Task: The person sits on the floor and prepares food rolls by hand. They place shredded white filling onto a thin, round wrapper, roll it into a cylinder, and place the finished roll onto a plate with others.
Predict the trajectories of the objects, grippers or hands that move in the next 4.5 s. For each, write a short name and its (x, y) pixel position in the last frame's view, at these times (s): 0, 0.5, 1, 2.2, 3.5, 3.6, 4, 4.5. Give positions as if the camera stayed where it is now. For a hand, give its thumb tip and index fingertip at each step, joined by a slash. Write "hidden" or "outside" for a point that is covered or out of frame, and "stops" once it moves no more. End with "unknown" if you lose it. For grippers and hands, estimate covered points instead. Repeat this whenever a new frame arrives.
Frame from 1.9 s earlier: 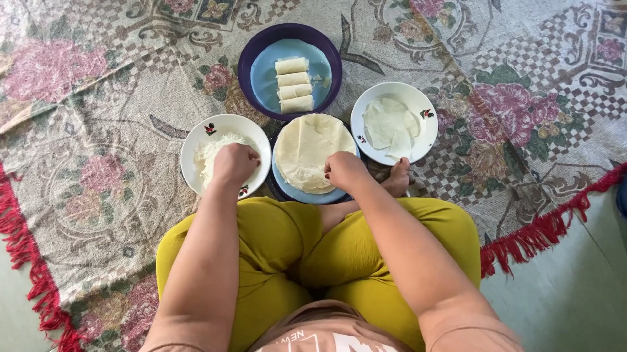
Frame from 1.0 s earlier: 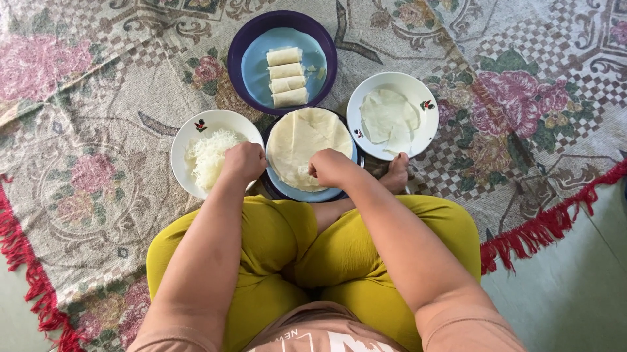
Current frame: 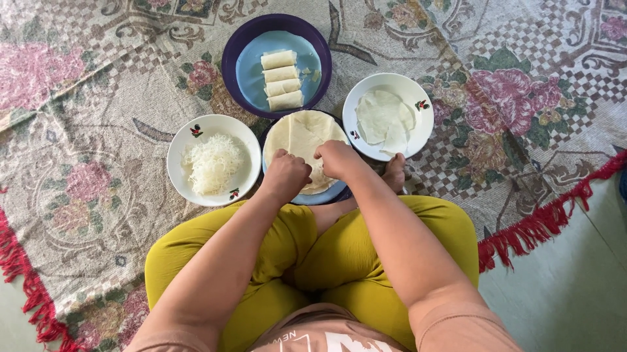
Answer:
left hand: (308, 180)/(302, 177) (301, 171)/(303, 176) (292, 167)/(297, 164) (303, 181)/(301, 167) (304, 185)/(310, 184) (307, 183)/(311, 184) (308, 183)/(307, 173) (303, 181)/(304, 172)
right hand: (323, 166)/(317, 159) (322, 165)/(312, 162) (312, 172)/(311, 167) (309, 180)/(307, 164) (326, 166)/(316, 164) (327, 167)/(317, 164) (322, 178)/(317, 166) (316, 177)/(316, 161)

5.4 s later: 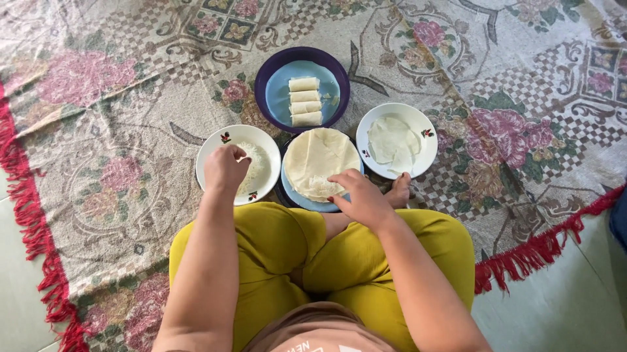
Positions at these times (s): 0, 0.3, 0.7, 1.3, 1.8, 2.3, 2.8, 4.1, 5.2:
left hand: (247, 160)/(243, 157) (245, 167)/(240, 160) (237, 167)/(240, 167) (242, 159)/(242, 153) (271, 150)/(269, 143) (317, 181)/(318, 180) (309, 183)/(307, 188) (236, 162)/(237, 161) (256, 129)/(258, 124)
right hand: (335, 199)/(329, 182) (333, 185)/(329, 176) (326, 180)/(323, 173) (323, 178)/(322, 171) (324, 175)/(322, 167) (339, 171)/(334, 164) (328, 178)/(322, 177) (325, 169)/(322, 165) (326, 166)/(323, 159)

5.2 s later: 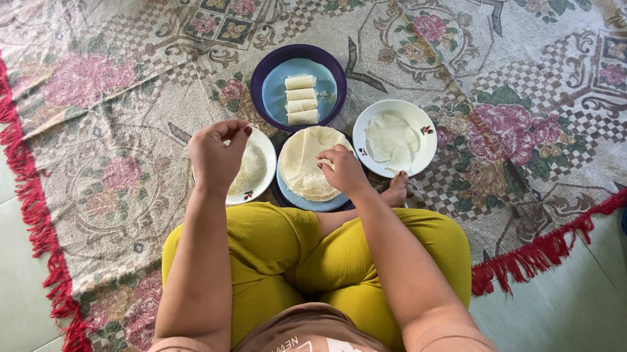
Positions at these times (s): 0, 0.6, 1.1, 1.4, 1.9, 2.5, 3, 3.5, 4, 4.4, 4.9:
left hand: (245, 131)/(247, 126) (310, 164)/(314, 162) (315, 184)/(315, 178) (322, 184)/(316, 186) (307, 181)/(307, 182) (313, 176)/(309, 176) (310, 174)/(307, 167) (274, 174)/(269, 168) (261, 165)/(255, 158) (257, 169)/(253, 163) (244, 164)/(247, 168)
right hand: (321, 167)/(318, 160) (330, 158)/(328, 152) (329, 171)/(324, 168) (330, 176)/(326, 173) (315, 182)/(314, 178) (315, 169)/(314, 173) (315, 170)/(313, 169) stops

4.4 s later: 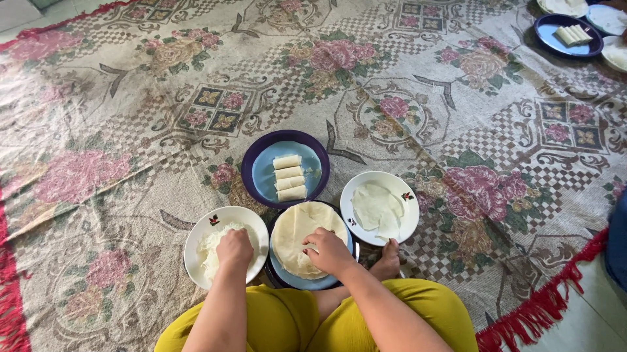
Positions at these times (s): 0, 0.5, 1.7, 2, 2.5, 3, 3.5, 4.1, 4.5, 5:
small portion of shredded white filling: (305, 258) (305, 258) (304, 258) (305, 256) (308, 256) (314, 263) (317, 260) (314, 259) (309, 255) (306, 256)
left hand: (248, 247)/(244, 240) (236, 245)/(238, 248) (232, 221)/(233, 219) (236, 220)/(236, 217) (269, 229)/(270, 225) (308, 256)/(311, 254) (307, 263)/(308, 258) (304, 257)/(309, 253) (299, 252)/(304, 242) (301, 257)/(303, 241)
right hand: (305, 249)/(304, 246) (305, 247)/(304, 245) (306, 247)/(305, 244) (307, 246)/(305, 242) (311, 239)/(308, 232) (318, 256)/(320, 255) (325, 254)/(321, 253) (320, 259)/(320, 259) (314, 259)/(311, 244) (309, 265)/(313, 251)

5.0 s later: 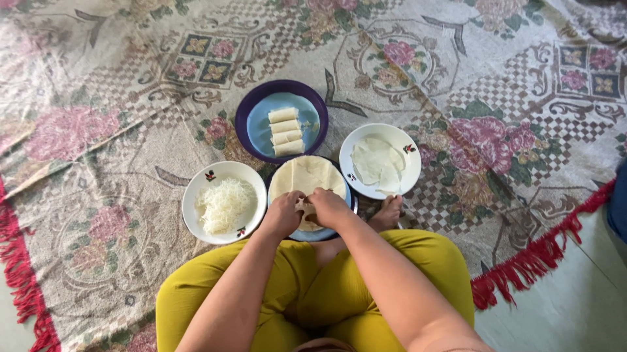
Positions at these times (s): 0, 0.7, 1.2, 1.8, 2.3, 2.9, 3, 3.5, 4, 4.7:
left hand: (301, 212)/(303, 197) (277, 211)/(263, 212) (278, 214)/(265, 213) (278, 213)/(267, 215) (280, 214)/(267, 215) (280, 216)/(267, 216) (280, 215)/(267, 215) (267, 206)/(265, 210) (282, 209)/(277, 207) (283, 204)/(278, 206)
right hand: (309, 219)/(312, 206) (309, 212)/(308, 212) (305, 210)/(305, 204) (306, 208)/(305, 204) (306, 209)/(304, 205) (305, 209)/(304, 205) (305, 209)/(304, 205) (316, 198)/(312, 195) (311, 211)/(310, 209) (312, 208)/(309, 210)

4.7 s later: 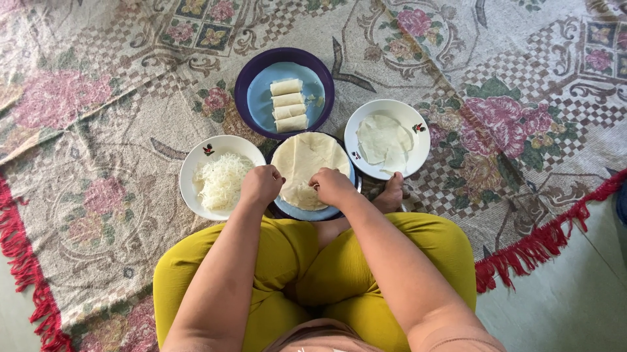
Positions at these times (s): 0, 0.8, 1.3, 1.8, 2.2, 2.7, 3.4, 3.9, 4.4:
left hand: (284, 180)/(279, 182) (187, 164)/(183, 165) (235, 186)/(225, 178) (224, 177)/(222, 176) (216, 175)/(214, 173) (237, 201)/(208, 185) (230, 182)/(203, 164) (223, 177)/(216, 167) (222, 167)/(216, 160)
right hand: (314, 185)/(311, 187) (333, 189)/(328, 163) (330, 188)/(329, 160) (330, 180)/(326, 153) (327, 170)/(324, 150) (319, 172)/(320, 151) (317, 172)/(319, 153) stops

